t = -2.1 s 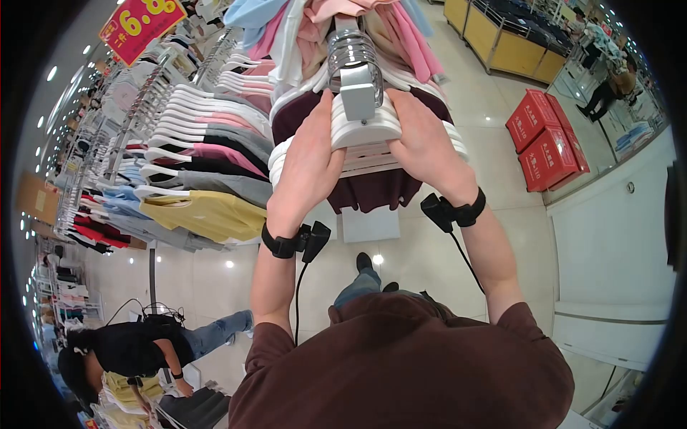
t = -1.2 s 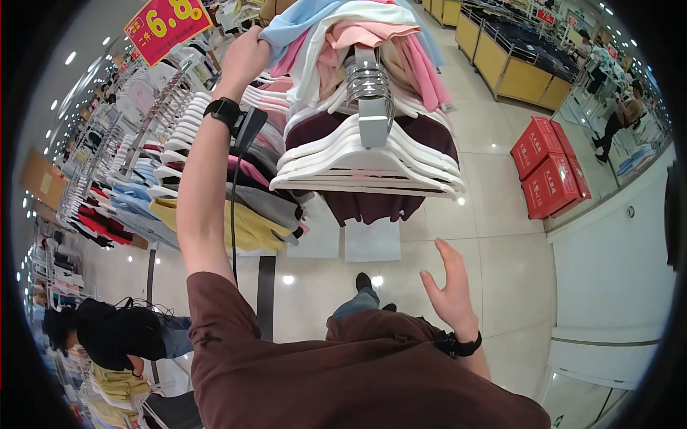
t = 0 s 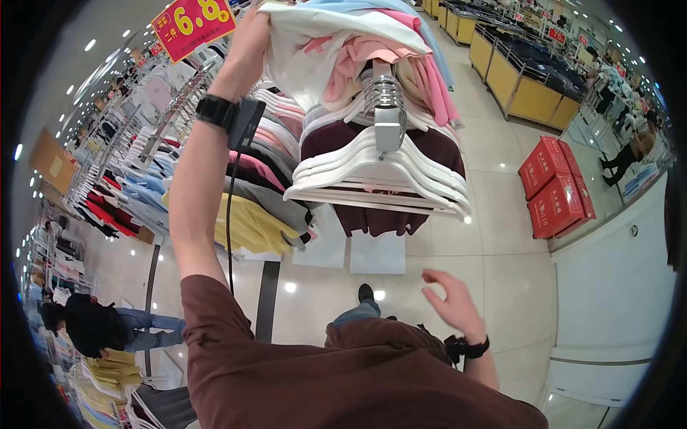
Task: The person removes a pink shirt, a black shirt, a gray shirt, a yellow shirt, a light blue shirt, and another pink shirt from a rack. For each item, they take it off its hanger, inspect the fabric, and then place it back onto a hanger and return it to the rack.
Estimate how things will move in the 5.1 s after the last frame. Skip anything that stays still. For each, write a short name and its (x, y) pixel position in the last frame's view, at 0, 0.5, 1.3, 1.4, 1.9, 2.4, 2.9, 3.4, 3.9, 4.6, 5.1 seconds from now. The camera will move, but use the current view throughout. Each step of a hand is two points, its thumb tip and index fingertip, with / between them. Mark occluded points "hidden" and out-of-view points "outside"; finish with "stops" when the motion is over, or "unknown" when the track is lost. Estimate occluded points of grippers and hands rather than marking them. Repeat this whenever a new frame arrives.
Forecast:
white T-shirt: (301, 48) (290, 48) (335, 36) (352, 34) (533, 82) (610, 193) (496, 258) (465, 304) (464, 302) (447, 294) (383, 281)
left hand: (269, 13)/(279, 8) outside (335, 24)/outside (332, 24)/(348, 1) (333, 31)/(344, 11) (327, 19)/outside (424, 286)/(434, 252) (440, 311)/(440, 301) (434, 314)/(438, 303) (417, 303)/(415, 301) (338, 271)/(340, 265)
right hand: (428, 290)/(429, 270) (351, 35)/outside outside outside (569, 27)/(557, 23) (615, 56)/(611, 47) (525, 246)/(523, 244) (491, 290)/(475, 280) (505, 282)/(482, 268) (483, 274)/(458, 259) (402, 274)/(393, 265)

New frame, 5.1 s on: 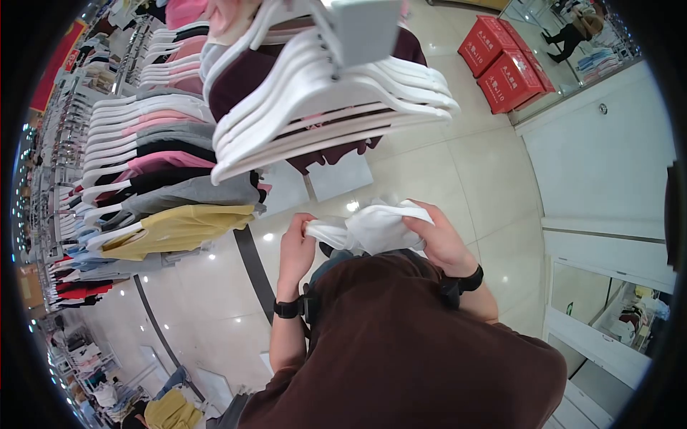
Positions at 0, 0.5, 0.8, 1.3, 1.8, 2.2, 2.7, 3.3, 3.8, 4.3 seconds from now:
white T-shirt: (376, 227) (306, 229) (292, 235) (289, 250) (302, 245) (287, 243) (322, 243) (331, 243) (302, 266) (297, 243)
white hanger: (333, 94) (333, 94) (333, 94) (307, 101) (328, 125) (361, 242) (316, 213) (322, 187) (320, 226) (329, 244)
left hand: (317, 231)/(315, 223) (251, 228)/(252, 220) (273, 243)/(275, 235) (268, 254)/(268, 243) (274, 255)/(277, 244) (266, 245)/(263, 245) (287, 235)/(285, 240) (296, 236)/(303, 214) (253, 271)/(262, 224) (235, 263)/(247, 249)
right hand: (403, 220)/(386, 210) (381, 196)/(380, 174) (384, 145)/(396, 107) (341, 116)/(352, 84) (387, 94)/(387, 85) (409, 221)/(403, 208) (450, 191)/(376, 223) (491, 214)/(399, 220) (444, 199)/(378, 217) (396, 208)/(375, 217)

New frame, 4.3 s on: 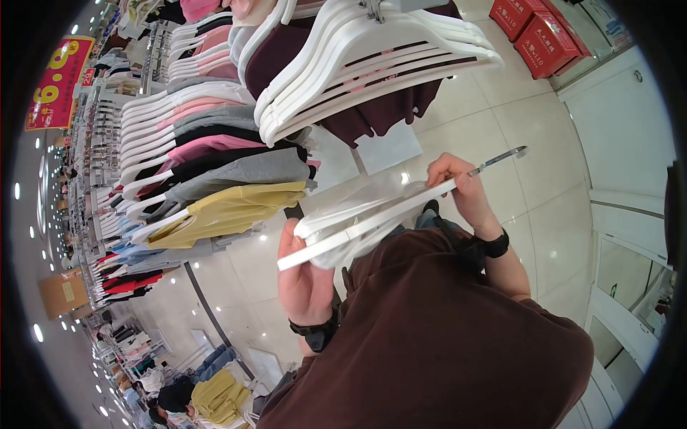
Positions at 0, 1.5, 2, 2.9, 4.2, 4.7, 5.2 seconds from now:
white T-shirt: (354, 214) (391, 212) (369, 204) (324, 231) (356, 208) (405, 152) (404, 130)
white hanger: (386, 214) (403, 203) (373, 176) (335, 193) (379, 188) (406, 115) (390, 106)
left hand: (289, 239)/(302, 224) (366, 216)/(359, 208) (314, 222)/(310, 203) (281, 240)/(277, 229) (299, 222)/(288, 212) (318, 172)/(306, 162) (320, 149)/(311, 140)
right hand: (455, 174)/(433, 184) (417, 206)/(426, 191) (430, 192)/(432, 170) (377, 204)/(383, 195) (431, 175)/(442, 164) (461, 111)/(484, 104) (454, 91)/(474, 84)

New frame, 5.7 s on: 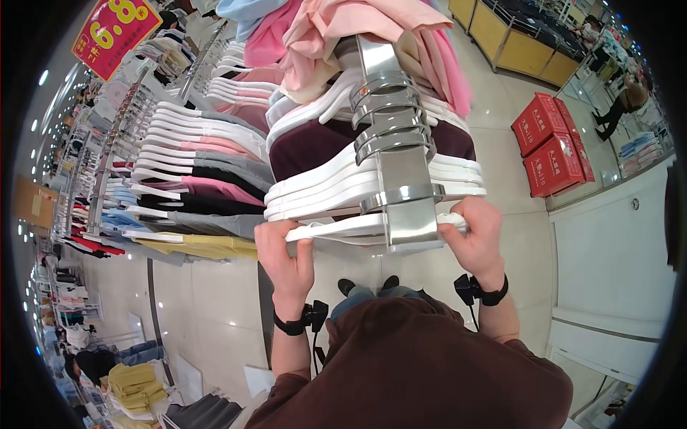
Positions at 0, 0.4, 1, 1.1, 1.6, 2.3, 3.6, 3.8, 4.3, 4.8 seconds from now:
white T-shirt: (349, 238) (331, 255) (462, 266) (488, 261) (491, 215) (321, 177) (449, 145) stops
light blue T-shirt: (245, 13) (245, 13) (245, 13) (245, 13) (245, 13) (245, 13) (245, 13) (245, 13) outside outside
white hanger: (367, 224) (391, 252) (509, 253) (520, 246) (524, 198) (350, 132) (336, 116) stops
white hanger: (354, 191) (354, 191) (354, 191) (354, 191) (401, 259) (363, 227) (361, 189) stops
bunch of white hangers: (346, 175) (346, 175) (410, 173) (418, 175) (417, 235) (356, 212) (350, 167) stops
left hand: (309, 232)/(297, 226) (240, 261)/(251, 244) (350, 221)/(326, 164) (352, 207)/(338, 156) (344, 235)/(349, 201) (333, 239)/(331, 205) (331, 289)/(323, 282) (331, 326)/(326, 324) unknown
right hand: (432, 228)/(453, 221) (448, 242)/(473, 235) (530, 262)/(543, 269) (544, 261)/(556, 270) (546, 212)/(560, 219) (447, 146)/(452, 136) (526, 118)/(512, 105) (510, 37)/(487, 12) unknown

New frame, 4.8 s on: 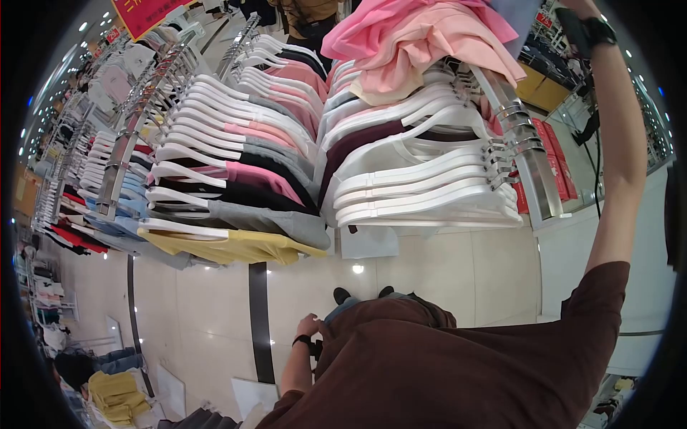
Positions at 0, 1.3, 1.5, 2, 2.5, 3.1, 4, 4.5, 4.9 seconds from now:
light blue T-shirt: (521, 21) (507, 283) (485, 274) (468, 282) (447, 290) (416, 280) (437, 270) (429, 294) (424, 283)
white hanger: (451, 193) (451, 193) (451, 193) (451, 193) (451, 193) (451, 193) (485, 200) (492, 229) (488, 256)
left hand: (320, 321)/(316, 317) (418, 299)/(424, 287) (374, 291)/(373, 278) (366, 287)/(356, 285) (360, 271)/(363, 262) (415, 278)/(419, 275) (418, 269)/(421, 270) (422, 271)/(424, 272) (400, 268)/(402, 256)

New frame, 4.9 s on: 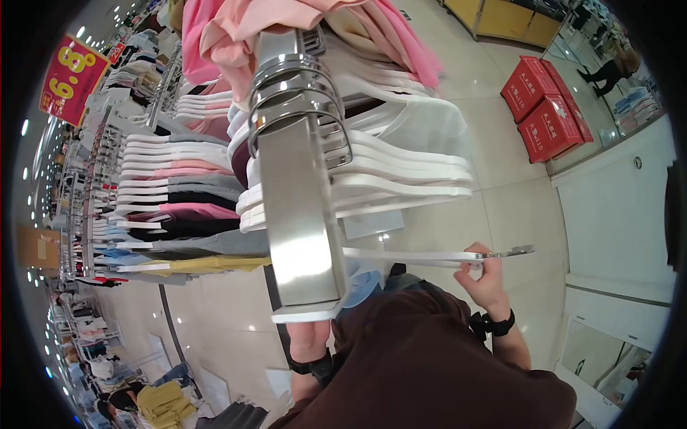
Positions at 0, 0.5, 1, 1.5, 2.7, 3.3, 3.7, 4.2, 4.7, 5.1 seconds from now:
light blue T-shirt: (362, 285) (355, 267) (326, 299) (277, 319) (322, 303) (459, 269) (510, 256) (308, 204) (275, 215) (296, 188)
white hanger: (424, 256) (432, 310) (327, 344) (309, 325) (331, 310) (492, 264) (526, 219) (313, 176) (285, 162) (299, 110)
bunch of white hangers: (370, 169) (370, 169) (370, 169) (370, 169) (370, 169) (377, 155) (377, 239) (377, 224) (386, 206) (385, 204)
left hand: (300, 282)/(307, 268) (311, 278)/(319, 266) (295, 306)/(305, 289) (239, 321)/(243, 313) (305, 310)/(301, 299) (318, 198)/(304, 154) (305, 234)/(310, 200) (318, 251)/(312, 234) (312, 253)/(301, 239) (298, 250)/(292, 233)
right hand: (460, 266)/(465, 257) (509, 291)/(473, 291) (406, 310)/(375, 310) (366, 303)/(371, 306) (354, 313)/(358, 305) (497, 255)/(500, 253) (540, 207)/(538, 204) (358, 135)/(360, 104) (327, 151)/(348, 135) (340, 112)/(331, 89)

